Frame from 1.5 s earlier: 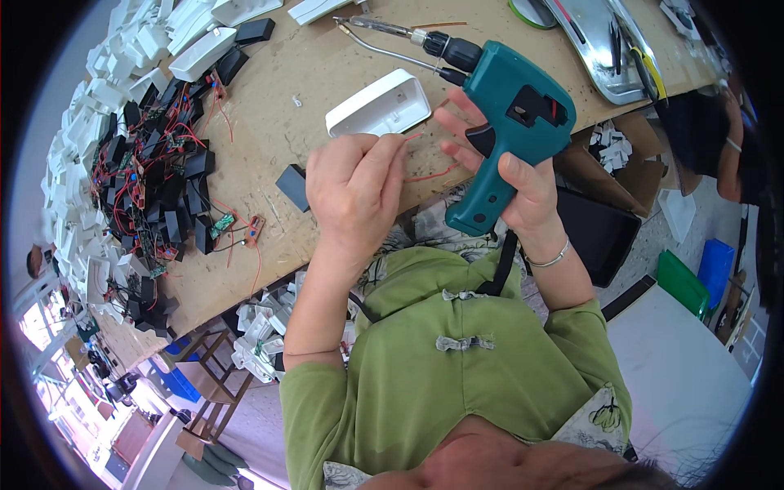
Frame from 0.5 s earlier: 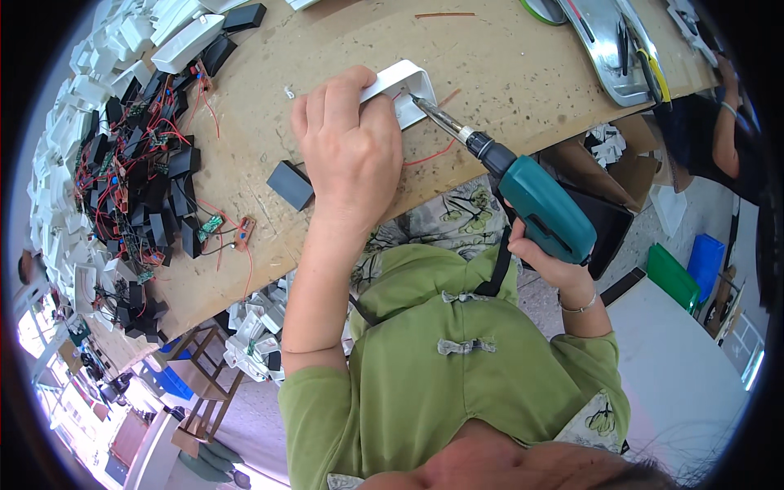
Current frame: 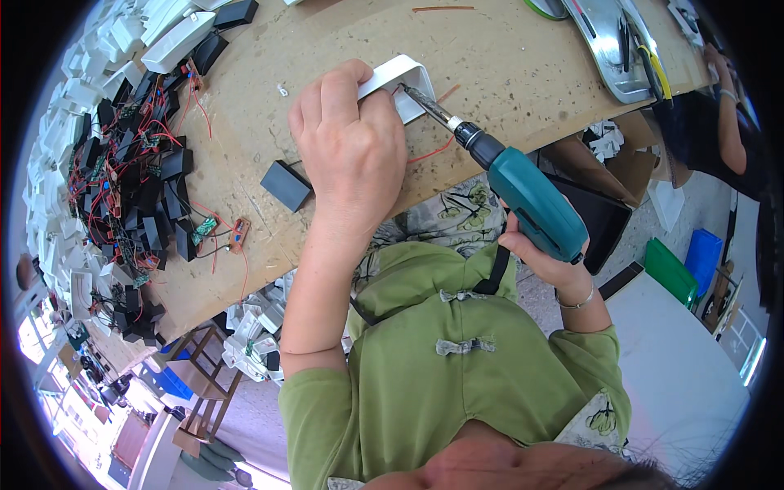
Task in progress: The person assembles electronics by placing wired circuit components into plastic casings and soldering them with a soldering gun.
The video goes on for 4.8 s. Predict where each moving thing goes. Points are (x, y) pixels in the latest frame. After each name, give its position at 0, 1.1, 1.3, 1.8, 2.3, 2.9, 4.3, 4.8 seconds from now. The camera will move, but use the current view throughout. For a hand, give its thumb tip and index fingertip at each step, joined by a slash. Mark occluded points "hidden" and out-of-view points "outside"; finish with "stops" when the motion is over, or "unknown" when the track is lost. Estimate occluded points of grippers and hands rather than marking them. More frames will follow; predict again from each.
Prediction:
teal soldering gun: (519, 185) (514, 178) (516, 178) (518, 183) (527, 190) (567, 199) (528, 108) (518, 120)
right hand: (498, 240)/(518, 178) (496, 241)/(511, 180) (496, 242)/(513, 181) (496, 245)/(515, 183) (502, 252)/(520, 190) (530, 260)/(532, 197) (552, 173)/(492, 120) (538, 175)/(478, 121)

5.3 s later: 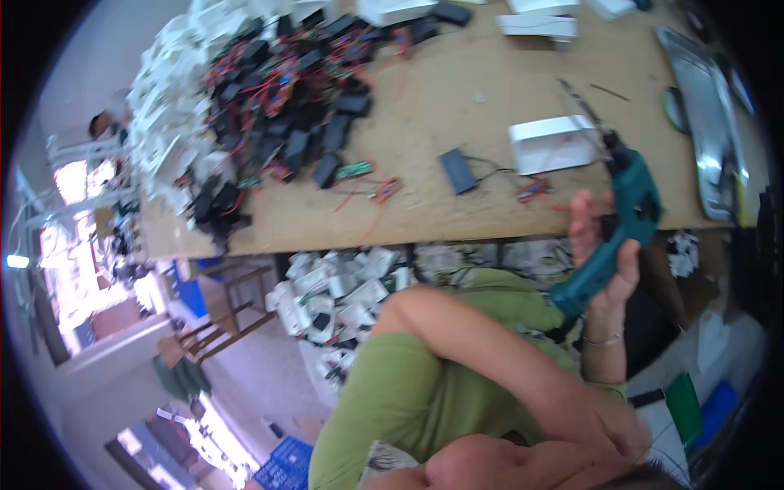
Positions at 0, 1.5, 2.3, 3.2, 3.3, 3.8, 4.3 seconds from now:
teal soldering gun: (633, 196) (680, 249) (627, 257) (623, 244) stops
left hand: (608, 448)/(624, 441) (542, 162)/(553, 152) (550, 139)/(551, 142) stops
right hand: (633, 243)/(602, 189) (651, 296)/(652, 228) (598, 289)/(627, 245) (595, 279)/(623, 235) (595, 278)/(622, 235) (594, 281)/(622, 236) (592, 284)/(621, 241)

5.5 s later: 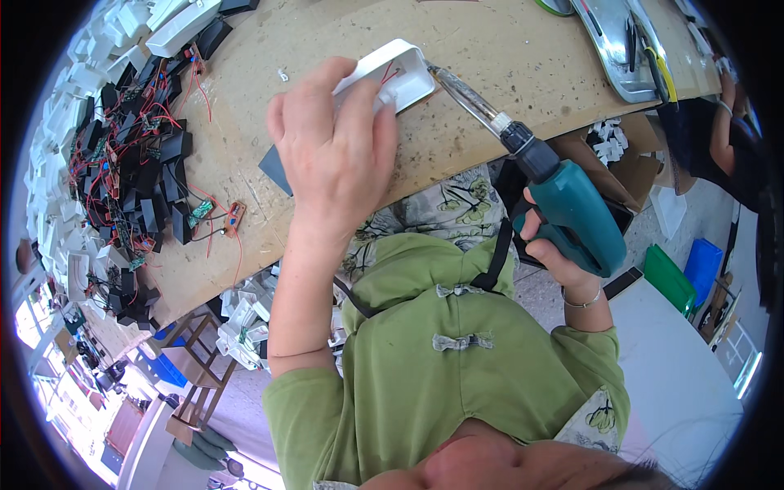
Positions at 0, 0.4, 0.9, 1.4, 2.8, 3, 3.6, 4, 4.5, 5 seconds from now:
teal soldering gun: (565, 202) (557, 195) (525, 172) (520, 169) (543, 197) (545, 197) (551, 203) (528, 185) (522, 176) (518, 170)
left hand: (384, 113)/(372, 80) (384, 117)/(359, 61) (372, 85)/(368, 56) (369, 84)/(366, 55) (374, 103)/(361, 76) (371, 107)/(363, 87) (380, 116)/(385, 104) (375, 85)/(379, 87) stops
right hand: (517, 248)/(532, 191) (521, 245)/(527, 186) (493, 224)/(511, 169) (491, 218)/(510, 163) (505, 238)/(527, 185) (507, 240)/(528, 185) (509, 247)/(528, 190) (500, 229)/(520, 174) (497, 223)/(515, 165) (495, 220)/(513, 157)

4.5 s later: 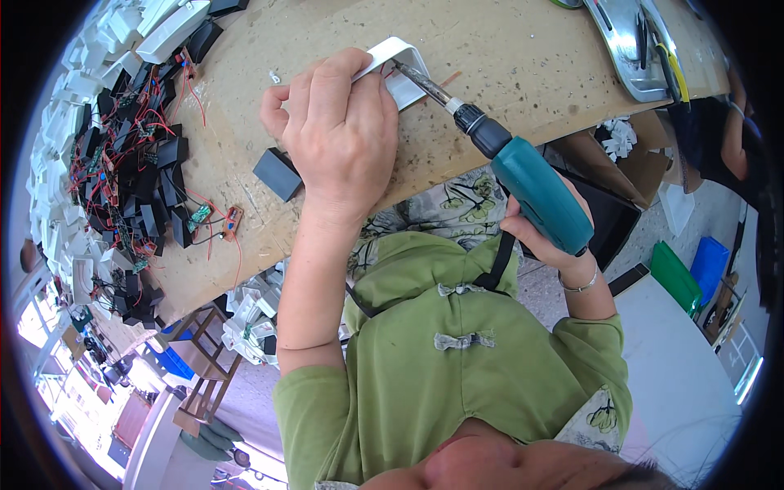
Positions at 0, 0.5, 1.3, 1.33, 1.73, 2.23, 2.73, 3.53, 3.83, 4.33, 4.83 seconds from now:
teal soldering gun: (526, 178) (522, 172) (522, 171) (522, 171) (521, 172) (528, 177) (551, 196) (575, 202) (557, 198) (539, 185) (530, 174)
left hand: (370, 85)/(373, 84) (369, 86)/(374, 83) (372, 88)/(374, 82) (372, 88)/(374, 82) (372, 88)/(374, 82) (373, 89)/(375, 83) (375, 90)/(376, 81) (386, 114)/(376, 94) (372, 92)/(373, 90) stops
right hand: (499, 225)/(518, 166) (497, 223)/(516, 158) (499, 221)/(515, 161) (499, 221)/(515, 161) (498, 223)/(515, 162) (502, 227)/(523, 164) (510, 241)/(533, 180) (527, 253)/(538, 185) (516, 243)/(533, 189) (507, 229)/(530, 168) (502, 225)/(522, 162)

